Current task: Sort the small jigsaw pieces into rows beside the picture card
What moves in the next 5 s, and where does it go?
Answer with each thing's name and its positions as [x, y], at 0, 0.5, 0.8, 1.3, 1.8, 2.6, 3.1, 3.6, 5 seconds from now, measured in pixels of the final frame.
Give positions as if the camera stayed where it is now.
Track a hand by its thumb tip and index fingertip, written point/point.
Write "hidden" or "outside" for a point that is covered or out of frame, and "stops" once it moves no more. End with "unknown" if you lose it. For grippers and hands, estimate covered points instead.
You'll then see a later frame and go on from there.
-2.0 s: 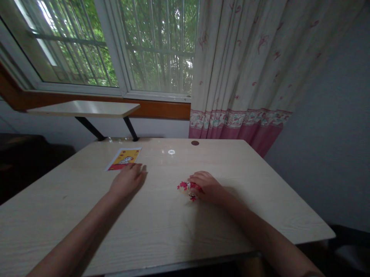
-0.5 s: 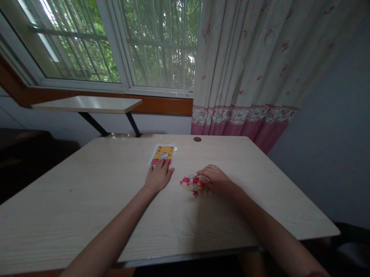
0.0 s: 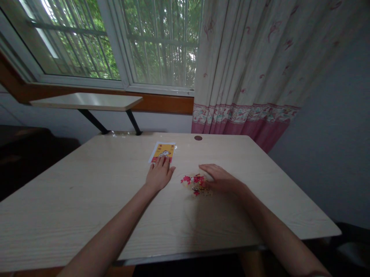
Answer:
pile of small jigsaw pieces: [197, 185] [188, 183] [183, 183] [185, 183] [188, 185] [187, 186] [186, 187] [191, 188] [191, 188]
left hand: [173, 167]/[169, 159] [181, 182]/[184, 179] [179, 182]/[181, 179] [179, 182]/[183, 172] [184, 189]/[188, 178] [184, 194]/[186, 175] [185, 196]/[187, 178] [188, 195]/[190, 181] [186, 171]/[187, 173]
right hand: [203, 185]/[200, 168] [189, 197]/[188, 173] [184, 195]/[181, 176] [191, 188]/[186, 173] [193, 186]/[190, 177] [190, 194]/[188, 182] [190, 187]/[189, 184] [191, 175]/[191, 175] [191, 173]/[191, 169]

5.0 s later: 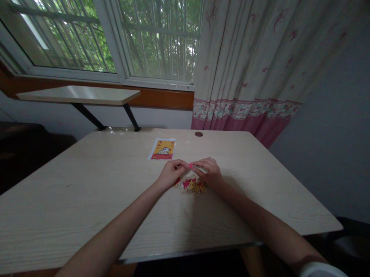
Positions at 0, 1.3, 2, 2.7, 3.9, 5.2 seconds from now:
red jigsaw piece: [191, 165] [201, 155] [202, 154] [188, 138] [180, 142] [179, 140]
right hand: [193, 170]/[193, 166] [204, 158]/[204, 154] [205, 159]/[204, 154] [191, 140]/[191, 138] [182, 144]/[181, 144] [186, 140]/[183, 138]

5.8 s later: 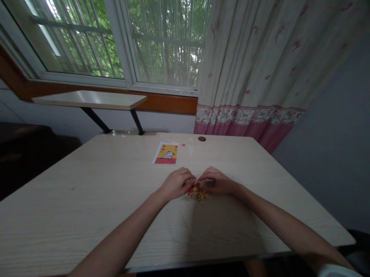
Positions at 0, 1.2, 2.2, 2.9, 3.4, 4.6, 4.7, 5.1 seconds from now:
yellow jigsaw piece: hidden hidden [198, 177] [199, 181] [197, 173] [206, 162] stops
right hand: [203, 193]/[199, 182] [201, 179]/[200, 178] [199, 181]/[200, 180] [201, 178]/[201, 180] [200, 179]/[200, 173] [208, 166]/[208, 162] [208, 166]/[208, 162] [206, 168]/[206, 164]

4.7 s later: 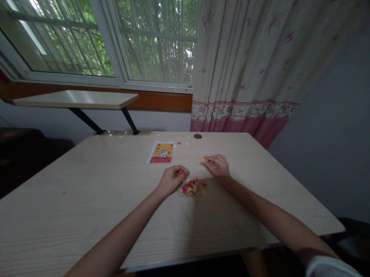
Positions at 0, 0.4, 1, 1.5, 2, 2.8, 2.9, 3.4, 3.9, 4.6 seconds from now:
red jigsaw piece: [179, 143] [179, 143] [179, 143] [179, 143] [178, 143] [177, 156] stops
yellow jigsaw piece: [202, 159] [200, 161] [184, 150] [180, 147] [178, 146] [178, 160] stops
left hand: [188, 173]/[189, 175] [187, 174]/[188, 175] [163, 172]/[164, 175] [164, 174]/[164, 178] stops
right hand: [204, 163]/[204, 159] [202, 165]/[202, 161] [185, 150]/[185, 149] [182, 148]/[182, 146] [179, 146]/[179, 145] [178, 159]/[178, 157] [177, 160]/[178, 158] [176, 160]/[177, 159] [177, 159]/[178, 159] [180, 157]/[180, 157]

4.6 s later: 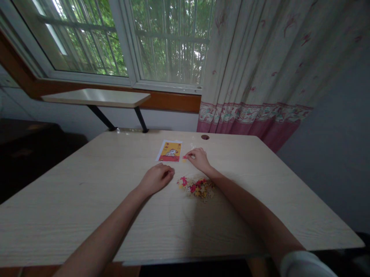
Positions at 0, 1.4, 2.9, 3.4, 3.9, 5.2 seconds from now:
red patterned jigsaw piece: hidden hidden [202, 179] [202, 174] [202, 169] [190, 154]
left hand: [173, 173]/[172, 177] [183, 174]/[184, 179] [201, 180]/[200, 182] [198, 175]/[199, 176] [197, 173]/[198, 176] [187, 173]/[188, 174]
right hand: [187, 156]/[187, 156] [206, 183]/[202, 180] [203, 179]/[203, 177] [205, 174]/[202, 173] [202, 177]/[202, 171] [191, 156]/[191, 154]

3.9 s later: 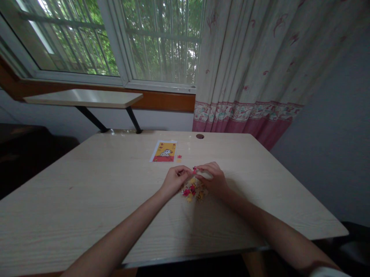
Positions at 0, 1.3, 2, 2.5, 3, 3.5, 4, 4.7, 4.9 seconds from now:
red patterned jigsaw piece: [195, 168] [184, 154] stops
left hand: [192, 172]/[193, 175] [182, 172]/[183, 174] [181, 173]/[182, 175] [181, 173]/[182, 175] [172, 169]/[172, 171] [174, 185]/[174, 184] [178, 182]/[177, 183] [188, 175]/[188, 178] [188, 174]/[188, 177]
right hand: [197, 176]/[197, 170] [186, 156]/[186, 154] [185, 157]/[185, 156] [185, 157]/[186, 156] [190, 155]/[188, 153] [196, 194]/[191, 187] [197, 192]/[197, 189] [195, 176]/[194, 175] [196, 176]/[195, 175]

